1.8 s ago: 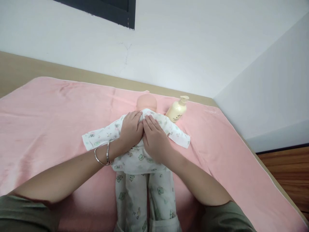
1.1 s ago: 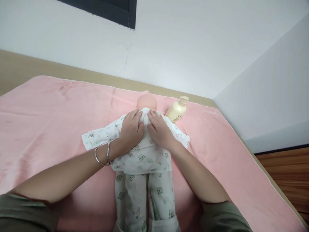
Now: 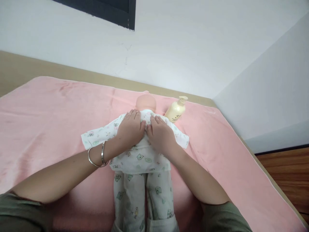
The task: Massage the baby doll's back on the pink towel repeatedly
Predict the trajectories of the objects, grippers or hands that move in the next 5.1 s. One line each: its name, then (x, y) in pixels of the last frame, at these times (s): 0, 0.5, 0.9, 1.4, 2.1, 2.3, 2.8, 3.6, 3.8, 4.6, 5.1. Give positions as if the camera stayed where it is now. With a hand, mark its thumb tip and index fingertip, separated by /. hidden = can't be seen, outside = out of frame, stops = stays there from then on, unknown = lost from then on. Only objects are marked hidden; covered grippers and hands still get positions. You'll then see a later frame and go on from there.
left hand: (143, 120)/(141, 115) (141, 118)/(141, 121) (144, 124)/(144, 119) (145, 127)/(145, 116) (142, 122)/(144, 120) (142, 120)/(144, 117) (143, 122)/(142, 113) (145, 126)/(144, 115) (142, 120)/(143, 121) (141, 118)/(143, 122) (143, 122)/(145, 115)
right hand: (149, 124)/(150, 115) (148, 125)/(149, 115) (151, 120)/(152, 113) (150, 117)/(151, 112) (150, 121)/(151, 113) (146, 126)/(144, 115) (150, 121)/(151, 113) (151, 119)/(152, 110) (148, 123)/(150, 111) (145, 127)/(143, 116) (149, 119)/(151, 111)

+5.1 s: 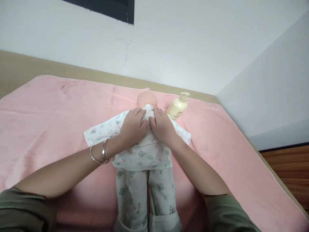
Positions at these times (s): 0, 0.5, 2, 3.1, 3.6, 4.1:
left hand: (144, 119)/(147, 112) (144, 120)/(147, 114) (143, 118)/(143, 109) (141, 119)/(143, 110) (141, 119)/(143, 111) (159, 86)/(166, 91)
right hand: (150, 116)/(153, 108) (151, 117)/(149, 111) (149, 117)/(151, 107) (148, 120)/(145, 110) (147, 122)/(144, 111) (196, 95)/(197, 84)

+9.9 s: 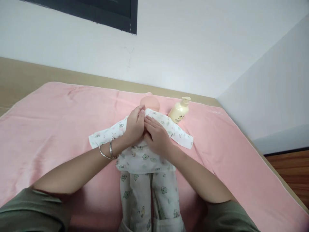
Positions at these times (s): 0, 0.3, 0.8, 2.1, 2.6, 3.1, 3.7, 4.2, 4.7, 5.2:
left hand: (142, 110)/(146, 106) (142, 119)/(144, 112) (142, 120)/(146, 114) (142, 120)/(145, 113) (148, 124)/(148, 118) (149, 126)/(148, 120) (149, 126)/(147, 119) (149, 128)/(148, 118) (144, 121)/(145, 114) (146, 121)/(146, 115)
right hand: (147, 130)/(138, 120) (153, 123)/(157, 113) (153, 120)/(157, 112) (150, 127)/(148, 116) (154, 121)/(154, 115) (154, 119)/(155, 114) (154, 118)/(155, 114) (154, 119)/(153, 114) (151, 126)/(152, 116) (152, 121)/(154, 112)

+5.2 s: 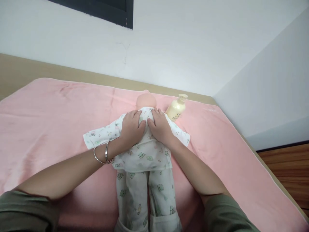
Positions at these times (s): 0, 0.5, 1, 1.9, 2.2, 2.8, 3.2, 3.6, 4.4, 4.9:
left hand: (143, 119)/(143, 112) (142, 121)/(144, 121) (146, 124)/(146, 116) (143, 121)/(146, 118) (139, 115)/(143, 115) (143, 120)/(144, 113) (142, 119)/(142, 113) (142, 119)/(143, 112) (144, 120)/(143, 119) (142, 117)/(142, 120)
right hand: (149, 118)/(151, 110) (148, 122)/(153, 113) (149, 116)/(151, 110) (149, 121)/(150, 111) (146, 123)/(143, 113) (149, 120)/(152, 109) (148, 120)/(149, 112) (150, 119)/(152, 109) (150, 121)/(150, 113) (149, 121)/(150, 111)

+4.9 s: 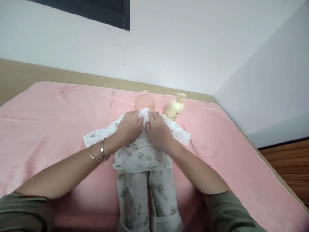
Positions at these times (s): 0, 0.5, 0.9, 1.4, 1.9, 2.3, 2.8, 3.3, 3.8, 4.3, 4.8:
left hand: (141, 117)/(141, 121) (143, 122)/(144, 121) (142, 122)/(142, 115) (141, 119)/(142, 118) (142, 119)/(142, 113) (142, 119)/(142, 113) (144, 122)/(143, 114) (142, 121)/(142, 122) (139, 117)/(142, 121) (143, 123)/(144, 115) (143, 123)/(145, 116)
right hand: (148, 121)/(149, 111) (148, 118)/(150, 112) (149, 116)/(148, 114) (147, 121)/(147, 110) (149, 118)/(150, 108) (149, 118)/(150, 108) (150, 115)/(150, 112) (148, 120)/(149, 112) (147, 123)/(150, 112) (150, 116)/(151, 111) (150, 115)/(150, 113)

